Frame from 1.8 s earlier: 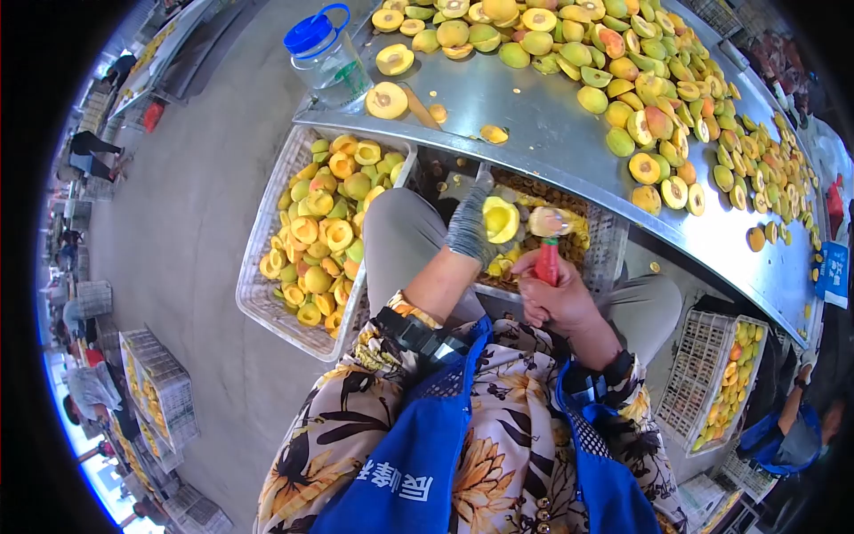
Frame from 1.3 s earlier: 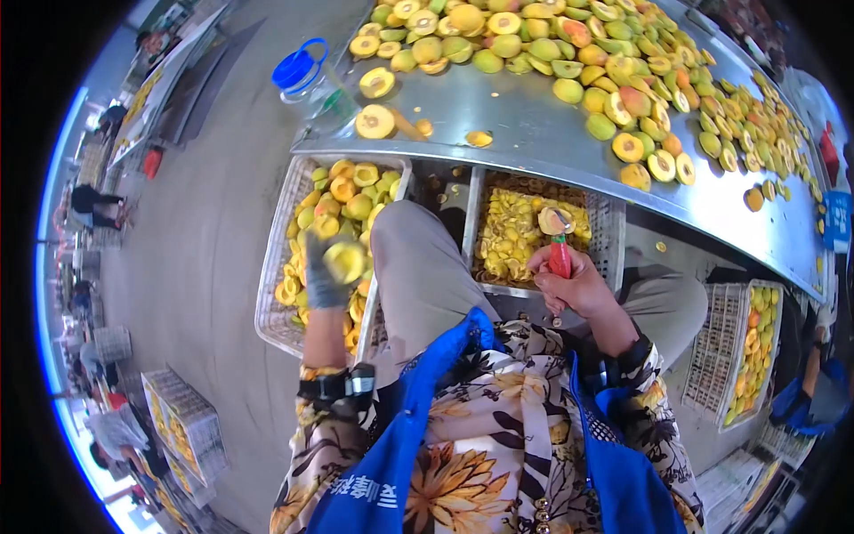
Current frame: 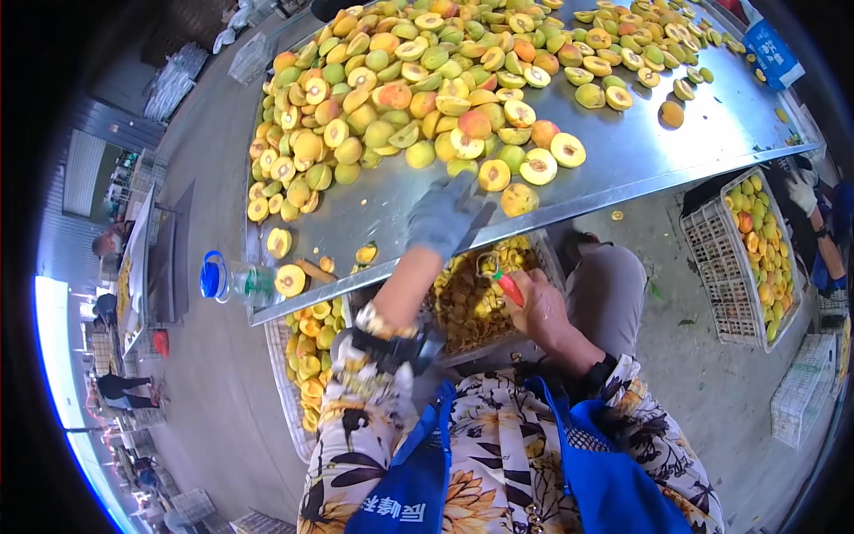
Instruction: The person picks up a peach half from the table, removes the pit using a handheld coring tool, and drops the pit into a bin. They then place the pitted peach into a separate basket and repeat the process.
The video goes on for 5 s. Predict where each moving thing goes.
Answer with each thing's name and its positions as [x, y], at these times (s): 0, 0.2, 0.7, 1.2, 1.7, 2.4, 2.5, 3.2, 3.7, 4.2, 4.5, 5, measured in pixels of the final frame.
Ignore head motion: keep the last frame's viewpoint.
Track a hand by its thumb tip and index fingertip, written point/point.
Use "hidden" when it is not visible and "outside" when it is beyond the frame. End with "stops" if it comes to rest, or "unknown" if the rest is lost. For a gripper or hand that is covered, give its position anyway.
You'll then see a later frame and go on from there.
red-handled coring tool: [506, 284] [517, 293] [509, 257] [462, 301] [464, 321] [454, 332] [448, 332] [482, 319] [491, 281] [460, 306] [458, 322] [458, 312]
yellow peach half: [494, 175] [512, 155] [487, 252] [430, 275] [447, 295] [444, 304] [445, 295] hidden hidden hidden hidden hidden
yellow peach half: [466, 143] [466, 143] [466, 143] [466, 143] [466, 143] [466, 143] [466, 143] [466, 143] [435, 225] [440, 280] [438, 293] [441, 284]
left hand: [479, 207]/[462, 177] [504, 187]/[504, 158] [474, 234]/[479, 235] [402, 256]/[424, 253] [427, 260]/[441, 263] [425, 266]/[450, 286] [423, 261]/[445, 274] [437, 200]/[425, 183] [411, 201]/[440, 210] [404, 263]/[429, 254] [413, 262]/[435, 270] [417, 267]/[423, 263]
right hand: [509, 299]/[514, 282] [520, 306]/[522, 287] [484, 272]/[505, 236] [452, 319]/[467, 289] [469, 337]/[471, 319] [453, 363]/[446, 354] [447, 365]/[440, 358] [495, 326]/[497, 317] [484, 297]/[495, 285] [458, 323]/[469, 309] [460, 336]/[464, 320] [457, 328]/[464, 316]

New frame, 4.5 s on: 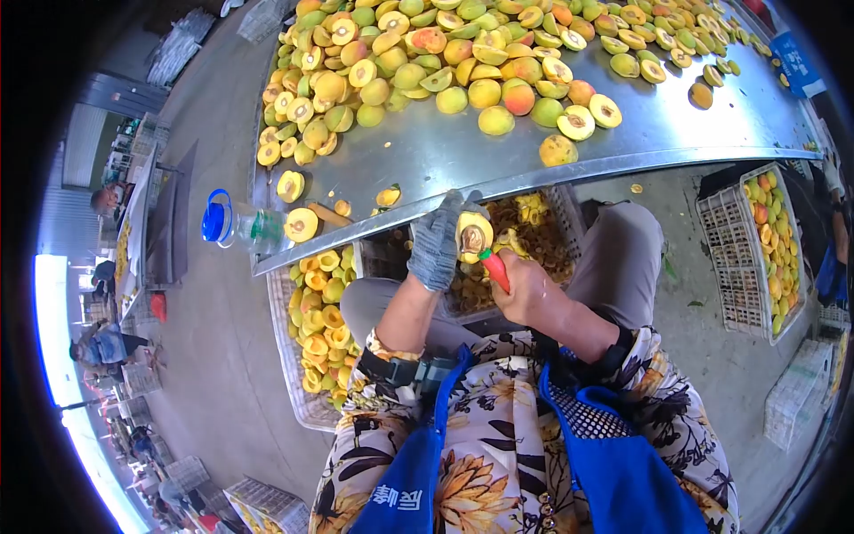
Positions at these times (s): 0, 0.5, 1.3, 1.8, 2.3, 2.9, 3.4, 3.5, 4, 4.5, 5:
red-handled coring tool: [494, 267] [494, 257] [489, 241] [471, 252] [479, 268] [471, 273] [467, 290] [463, 296] [459, 297] [494, 284] [537, 257]
yellow peach half: [474, 235] [476, 226] [464, 263] [432, 234] [457, 246] [441, 249] [450, 260] [448, 267] [443, 261] hidden hidden
yellow-green peach half: [495, 120] [495, 120] [495, 120] [495, 120] [495, 120] [495, 120] [495, 120] [495, 120] [495, 120] [495, 120] [475, 141]
left hand: [451, 197]/[474, 208] [454, 204]/[459, 201] [451, 187]/[489, 210] [404, 208]/[426, 207] [441, 215]/[456, 217] [417, 208]/[450, 217] [438, 224]/[453, 233] [438, 226]/[457, 239] [408, 228]/[435, 238] [392, 188]/[377, 174] [469, 119]/[473, 118]
right hand: [495, 283]/[500, 266] [491, 274]/[499, 262] [474, 265]/[486, 236] [455, 270]/[467, 267] [474, 286]/[486, 274] [469, 291]/[473, 282] [466, 318]/[459, 313] [462, 322]/[458, 318] [453, 334]/[446, 330] [509, 295]/[507, 281] [528, 276]/[531, 267]

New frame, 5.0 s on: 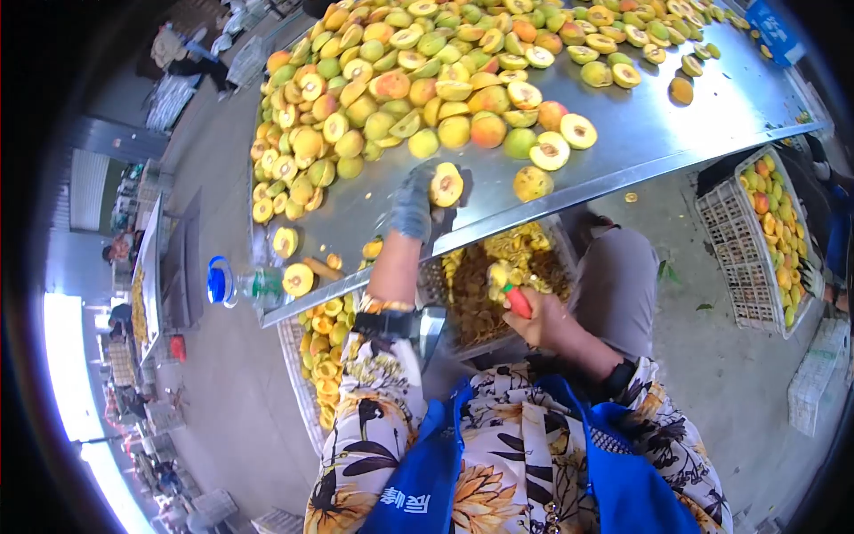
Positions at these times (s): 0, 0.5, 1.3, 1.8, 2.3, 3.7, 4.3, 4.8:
red-handled coring tool: [515, 299] [474, 340] [453, 307] [468, 305] [450, 330] [484, 336] [489, 315] [461, 267]
yellow-green peach half: [446, 186] [455, 311] [427, 317] [431, 317] [418, 312] hidden hidden hidden
yellow-green peach half: [423, 143] [423, 143] [423, 143] [423, 143] [423, 143] [423, 143] [421, 203] [419, 278]
left hand: [433, 168]/[440, 164] [462, 313]/[462, 286] [385, 293]/[419, 281] [398, 307]/[413, 287] [387, 297]/[407, 280] [324, 335]/[319, 334] [437, 150]/[414, 132] [384, 234]/[426, 234]
right hand: [507, 319]/[510, 309] [467, 371]/[462, 374] [436, 329]/[451, 306] [449, 326]/[459, 301] [445, 348]/[458, 332] [488, 345]/[487, 337] [492, 324]/[488, 306] [443, 293]/[456, 262]

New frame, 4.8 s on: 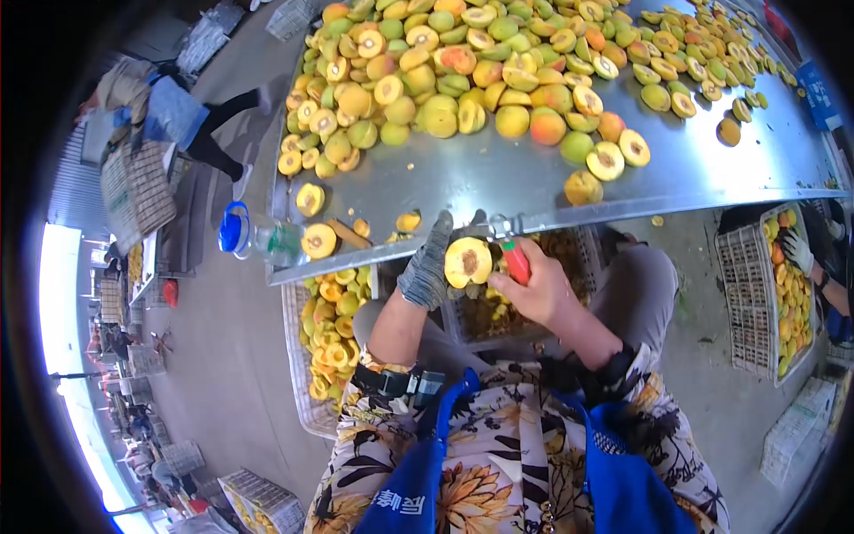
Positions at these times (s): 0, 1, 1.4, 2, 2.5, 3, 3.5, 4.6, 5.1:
red-handled coring tool: [514, 258] [493, 299] [497, 301] [494, 295] [499, 297] [499, 299] [483, 306] [472, 325] [472, 327]
yellow-green peach half: [467, 262] [471, 268] [477, 271] [467, 272] [480, 272] [471, 273] [476, 265] [455, 293] [467, 287]
left hand: [440, 208]/[480, 217] [431, 238]/[470, 242] [434, 240]/[474, 241] [444, 233]/[480, 246] [453, 244]/[470, 242] [457, 231]/[489, 244] [457, 243]/[469, 245] [438, 266]/[456, 270] [447, 266]/[458, 262]
right hand: [492, 281]/[508, 252] [484, 314]/[501, 300] [492, 316]/[505, 299] [492, 312]/[496, 299] [496, 316]/[505, 304] [492, 323]/[499, 307] [470, 340]/[474, 339] [468, 364]/[463, 359] [468, 365]/[460, 358]

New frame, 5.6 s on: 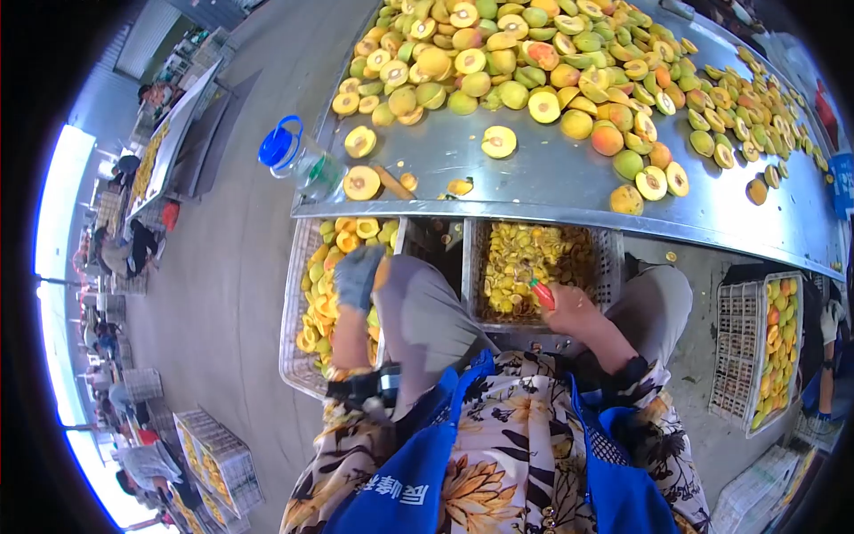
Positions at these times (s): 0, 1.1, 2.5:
red-handled coring tool: [540, 292] [582, 225] [522, 291]
yellow-green peach half: [499, 142] [532, 216] [488, 246]
left hand: [379, 254]/[376, 245] [519, 198]/[532, 183] [461, 206]/[495, 219]
right hand: [541, 309]/[539, 298] [555, 230]/[550, 213] [501, 325]/[526, 281]

